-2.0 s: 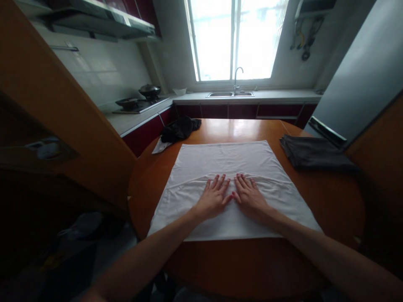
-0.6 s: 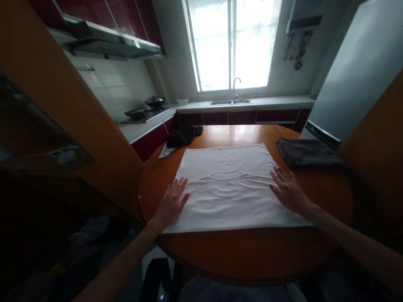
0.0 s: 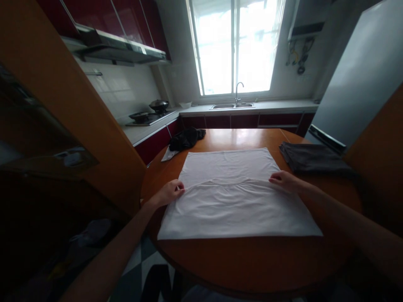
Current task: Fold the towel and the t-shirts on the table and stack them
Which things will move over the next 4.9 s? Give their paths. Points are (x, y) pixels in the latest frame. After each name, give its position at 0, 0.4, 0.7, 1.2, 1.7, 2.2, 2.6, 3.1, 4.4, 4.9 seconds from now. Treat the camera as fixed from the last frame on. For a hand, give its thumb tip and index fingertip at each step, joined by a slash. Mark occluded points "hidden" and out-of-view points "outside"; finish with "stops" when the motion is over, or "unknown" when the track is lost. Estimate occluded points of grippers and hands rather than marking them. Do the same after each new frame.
white t-shirt: (232, 190) (232, 190) (232, 189) (231, 189) (232, 188) (233, 189) (233, 189) (232, 189) (233, 200) (232, 183)
left hand: (185, 189)/(184, 191) (185, 185)/(183, 186) (186, 187)/(185, 186) (216, 202)/(218, 190) (208, 201)/(209, 189) (185, 206)/(188, 191) (177, 237)/(187, 217) (161, 232)/(179, 230) (133, 212)/(138, 209) (184, 158)/(184, 159)
right hand: (268, 181)/(272, 184) (268, 176)/(269, 178) (267, 179)/(269, 181) (246, 203)/(243, 187) (273, 195)/(269, 182) (278, 196)/(273, 183) (298, 234)/(284, 211) (316, 228)/(297, 224) (354, 207)/(343, 214) (278, 157)/(279, 159)

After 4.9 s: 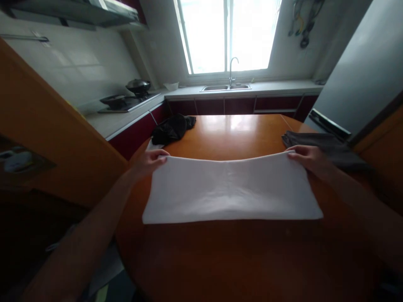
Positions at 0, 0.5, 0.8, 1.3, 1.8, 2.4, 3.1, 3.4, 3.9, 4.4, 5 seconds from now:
white t-shirt: (230, 190) (228, 190) (229, 191) (227, 192) (226, 190) (224, 190) (227, 151) (227, 139) (224, 190) (225, 184) (222, 181)
left hand: (167, 160)/(169, 159) (177, 165)/(175, 166) (178, 165)/(175, 166) (179, 165)/(175, 163) (177, 165)/(173, 164) (177, 164)/(174, 163) (153, 138)/(148, 133) (124, 129)/(117, 122) (173, 163)/(171, 163) (188, 158)/(186, 150) (228, 171)/(227, 161)
right hand: (288, 155)/(286, 156) (276, 153)/(276, 155) (274, 156)/(275, 157) (274, 158)/(275, 159) (273, 157)/(276, 158) (273, 153)/(277, 154) (303, 126)/(301, 124) (336, 108)/(333, 108) (271, 156)/(271, 155) (256, 151)/(256, 145) (239, 167)/(242, 157)

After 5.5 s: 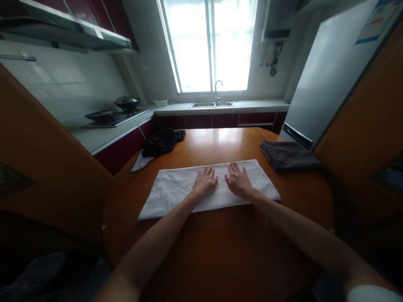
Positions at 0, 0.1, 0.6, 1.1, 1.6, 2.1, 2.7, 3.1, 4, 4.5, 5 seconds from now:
left hand: (215, 178)/(214, 169) (215, 178)/(214, 169) (216, 177)/(215, 168) (226, 188)/(226, 177) (218, 185)/(218, 174) unknown
right hand: (228, 176)/(230, 166) (217, 186)/(218, 173) (262, 180)/(266, 171) (228, 188)/(227, 177) (227, 188)/(228, 177) (227, 188)/(228, 177) (226, 189)/(223, 178) (225, 189)/(224, 179) (225, 189)/(225, 178) (225, 189)/(225, 177) (216, 177)/(216, 168)

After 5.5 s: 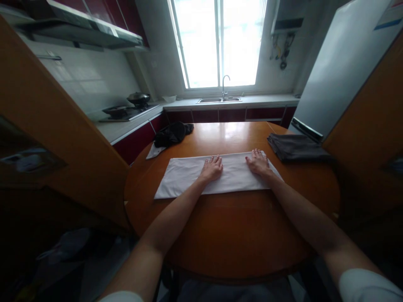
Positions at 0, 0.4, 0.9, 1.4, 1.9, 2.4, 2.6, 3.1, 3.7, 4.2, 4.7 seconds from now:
white t-shirt: (219, 174) (218, 173) (220, 173) (221, 174) (221, 174) (222, 173) (224, 174) (229, 173) (231, 172) (231, 169) (243, 162)
left hand: (222, 165)/(222, 158) (230, 168)/(230, 160) (189, 164)/(186, 158) (172, 165)/(168, 164) (173, 166)/(172, 163) (175, 163)/(178, 155) (178, 162)/(180, 150) (189, 165)/(191, 150) (174, 188)/(180, 179) (210, 174)/(215, 168) (257, 174)/(263, 172)
right hand: (248, 157)/(253, 151) (230, 166)/(229, 159) (233, 165)/(236, 157) (234, 165)/(236, 158) (233, 165)/(236, 158) (233, 165)/(234, 159) (221, 165)/(218, 163) (187, 159)/(187, 162) (195, 157)/(196, 156) (216, 146)/(216, 144) unknown

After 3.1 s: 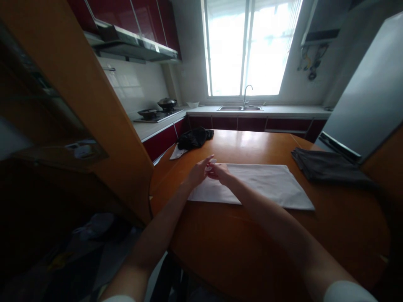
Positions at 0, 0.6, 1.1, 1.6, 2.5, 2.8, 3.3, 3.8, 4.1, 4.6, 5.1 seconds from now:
white t-shirt: (249, 184) (251, 183) (253, 180) (266, 174) (267, 178) (267, 178) (266, 180) (270, 178) (264, 182) stops
left hand: (209, 169)/(214, 155) (194, 190)/(200, 182) (232, 182)/(238, 177) (281, 189)/(288, 189) (301, 199)/(303, 202) (302, 199)/(303, 201) (306, 201)/(304, 203) (307, 197)/(307, 200) (266, 167)/(265, 161) (263, 170)/(261, 162) (263, 170)/(262, 162)
right hand: (208, 164)/(208, 166) (216, 162)/(217, 161) (238, 154)/(239, 152) unknown

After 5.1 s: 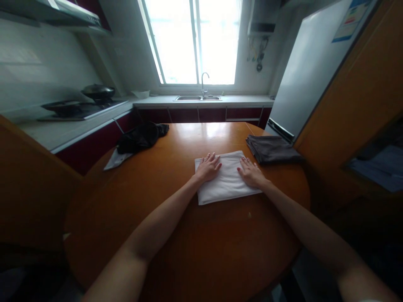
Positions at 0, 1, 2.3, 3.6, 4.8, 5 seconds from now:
left hand: (221, 165)/(220, 157) (217, 191)/(221, 181) (217, 165)/(215, 156) unknown
right hand: (239, 168)/(241, 160) (231, 172)/(232, 163) (242, 157)/(241, 151) (240, 163)/(244, 164) (240, 156)/(243, 156) (241, 153)/(243, 152)

